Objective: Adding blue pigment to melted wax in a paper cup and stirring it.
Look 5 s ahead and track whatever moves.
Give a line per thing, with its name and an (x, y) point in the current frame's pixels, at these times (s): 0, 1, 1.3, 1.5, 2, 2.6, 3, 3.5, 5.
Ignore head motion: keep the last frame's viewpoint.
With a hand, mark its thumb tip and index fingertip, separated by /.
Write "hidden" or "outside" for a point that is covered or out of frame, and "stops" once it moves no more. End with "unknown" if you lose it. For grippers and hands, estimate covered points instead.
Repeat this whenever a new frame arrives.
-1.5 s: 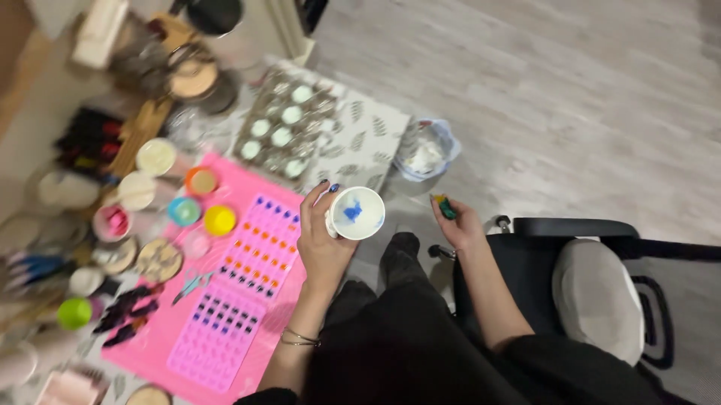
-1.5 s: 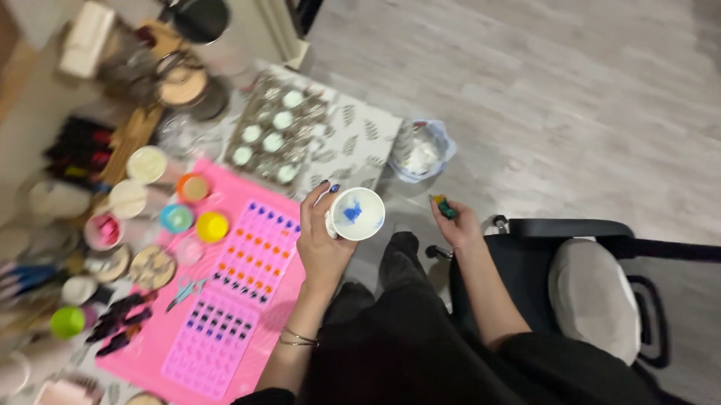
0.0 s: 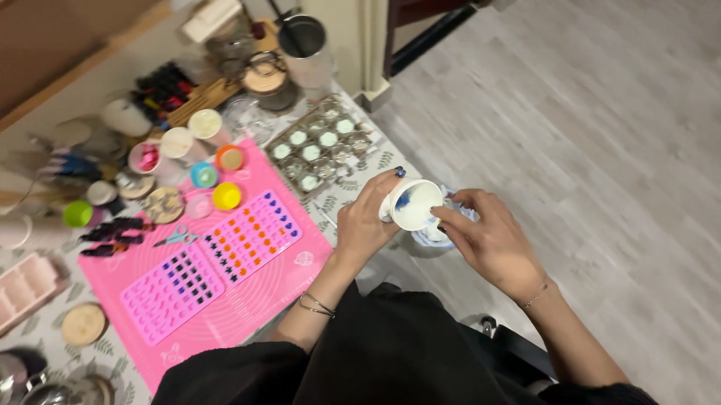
white paper cup: (415, 205) (317, 209) (297, 209) (293, 208) (299, 213) (309, 220) (313, 224) (312, 227) (319, 229)
left hand: (409, 216)/(399, 180) (337, 229)/(301, 200) (320, 229)/(284, 201) (316, 226)/(287, 201) (310, 228)/(271, 200) (316, 232)/(278, 205) (318, 236)/(283, 207) (317, 239)/(281, 211) (325, 242)/(290, 212)
right hand: (444, 230)/(434, 211) (363, 246)/(330, 219) (348, 248)/(320, 210) (344, 252)/(309, 218) (350, 244)/(317, 228) (355, 251)/(311, 235) (352, 254)/(305, 245) (352, 258)/(297, 236) (351, 248)/(314, 234)

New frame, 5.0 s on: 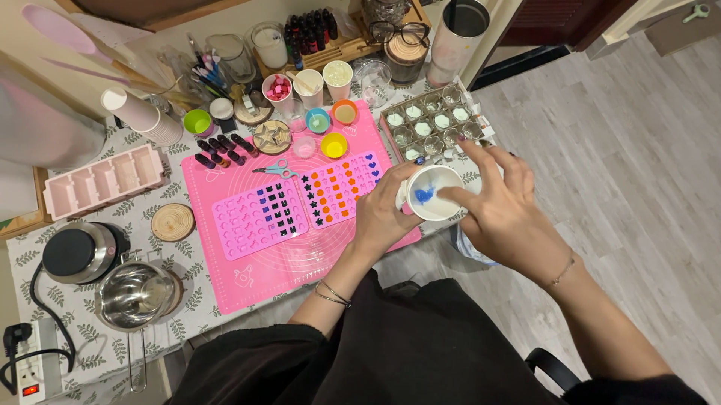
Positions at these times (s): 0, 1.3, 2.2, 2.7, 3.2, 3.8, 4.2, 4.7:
white paper cup: (434, 194) (404, 174) (396, 197) (403, 199) (415, 200) (418, 201) stops
left hand: (431, 210)/(416, 169) (420, 194)/(375, 159) (407, 194)/(385, 163) (411, 193)/(387, 163) (417, 197)/(400, 166) (417, 198)/(402, 168) (417, 201)/(405, 170) (417, 207)/(406, 174)
right hand: (472, 217)/(442, 193) (388, 207)/(411, 167) (380, 249)/(389, 207) (393, 254)/(404, 211) (399, 253)/(405, 212) (414, 248)/(417, 213) (420, 246)/(420, 214) (426, 246)/(421, 212)

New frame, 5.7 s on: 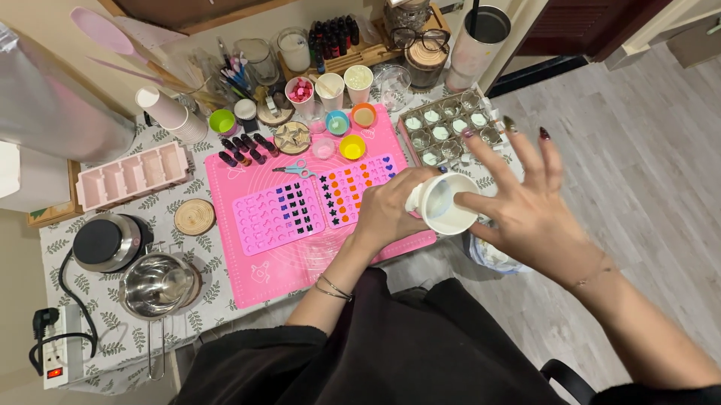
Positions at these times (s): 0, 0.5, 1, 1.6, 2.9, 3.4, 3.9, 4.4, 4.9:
white paper cup: (446, 204) (442, 202) (445, 201) (454, 201) (453, 199) (461, 202) (467, 205) (460, 207) (448, 205)
left hand: (441, 221)/(435, 176) (436, 221)/(430, 176) (436, 223)/(432, 175) (443, 226)/(441, 179) (445, 224)/(441, 174) (451, 223)/(451, 174) (455, 223)/(458, 176) (452, 218)/(453, 178) (445, 211)/(441, 172)
right hand: (470, 230)/(459, 203) (466, 230)/(444, 207) (474, 228)/(441, 202) (480, 225)/(454, 200) (483, 221)/(457, 198) (488, 226)/(464, 204) (488, 237)/(456, 207) (476, 243)/(451, 207) (460, 253)/(451, 214)

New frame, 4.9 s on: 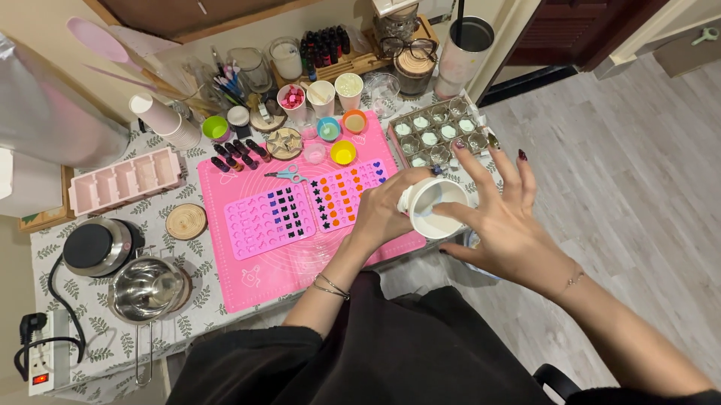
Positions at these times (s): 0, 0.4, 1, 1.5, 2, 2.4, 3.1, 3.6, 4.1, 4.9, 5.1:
white paper cup: (435, 208) (429, 205) (381, 185) (236, 219) (193, 190) (184, 182) (184, 176) (190, 178) (227, 184) (237, 187) (239, 186)
small blue stirring spatula: hidden hidden hidden hidden hidden hidden (213, 71) (241, 100) (264, 123) (226, 178) (227, 183)
left hand: (433, 214)/(427, 175) (432, 209)/(421, 175) (405, 212)/(375, 175) (265, 228)/(232, 218) (210, 207)/(183, 185) (202, 196)/(172, 174) (204, 191)/(168, 168) (213, 196)/(175, 172) (249, 206)/(210, 176) (254, 214)/(224, 177) (259, 212)/(229, 176)
right hand: (446, 255)/(437, 216) (429, 255)/(420, 216) (415, 191)/(409, 170) (282, 126)/(290, 136) (240, 98)/(237, 80) (230, 97)/(227, 83) (216, 63)/(216, 59) (251, 56)/(246, 57) (266, 122)/(262, 122) (258, 170)/(246, 165) (263, 182)/(247, 172)

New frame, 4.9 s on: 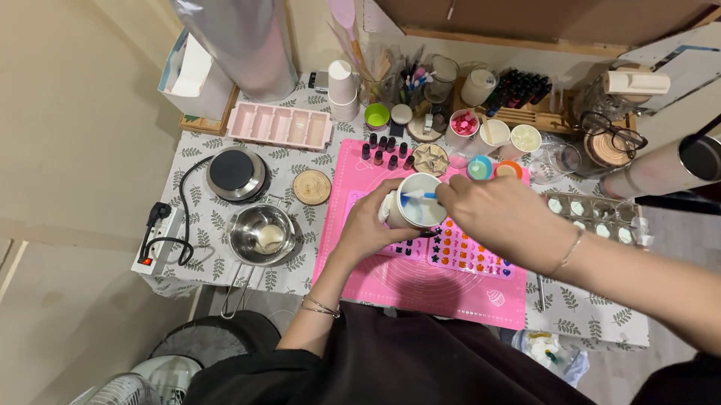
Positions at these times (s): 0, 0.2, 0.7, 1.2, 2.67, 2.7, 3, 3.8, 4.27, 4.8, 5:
white paper cup: (418, 201) (418, 200) (434, 201) (442, 206) (433, 203) (434, 201) (446, 191) (454, 195) (462, 202) stops
small blue stirring spatula: (428, 196) (417, 196) (452, 191) (451, 196) (453, 210) (453, 208) (462, 182) (462, 180) (482, 196) (480, 179) (480, 187)
left hand: (420, 235)/(410, 185) (423, 235)/(413, 185) (435, 232)/(425, 182) (437, 229)/(436, 180) (445, 215)/(419, 178) (445, 213)/(417, 177) (449, 221)/(432, 170) (448, 226)/(453, 167) (457, 222)/(456, 176) (459, 217)/(457, 169) (462, 211)/(461, 170)
right hand: (465, 207)/(457, 196) (453, 215)/(443, 197) (471, 208)/(460, 184) (482, 208)/(472, 201) (465, 212)/(471, 210) (464, 210)/(471, 208) (478, 191)/(482, 180) (494, 188)/(490, 182) (489, 201)/(493, 192) (497, 190)/(494, 177) (503, 193)/(509, 190)

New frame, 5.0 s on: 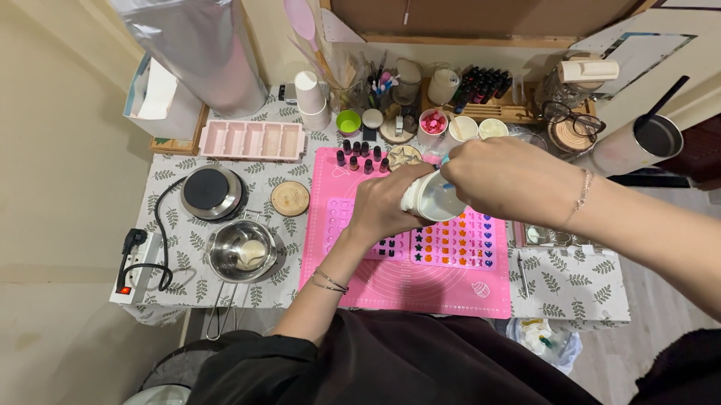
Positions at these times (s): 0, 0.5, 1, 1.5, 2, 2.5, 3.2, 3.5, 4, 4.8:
small blue stirring spatula: (448, 185) (461, 183) (466, 187) (461, 190) (458, 170) (449, 179) (451, 183) (451, 189) (450, 193) (452, 185)
left hand: (436, 210)/(430, 170) (437, 213)/(437, 172) (435, 218)/(429, 174) (435, 214)/(430, 172) (446, 222)/(421, 167) (450, 232)/(429, 177) (441, 225)/(423, 172) (439, 221)/(422, 173) (437, 215)/(420, 171) (434, 218)/(416, 173)
right hand: (469, 188)/(476, 185) (478, 186)/(476, 181) (472, 192)/(470, 179) (467, 190)/(468, 181) (468, 176)/(461, 162) (459, 182)/(464, 171) (463, 185)/(467, 180) stops

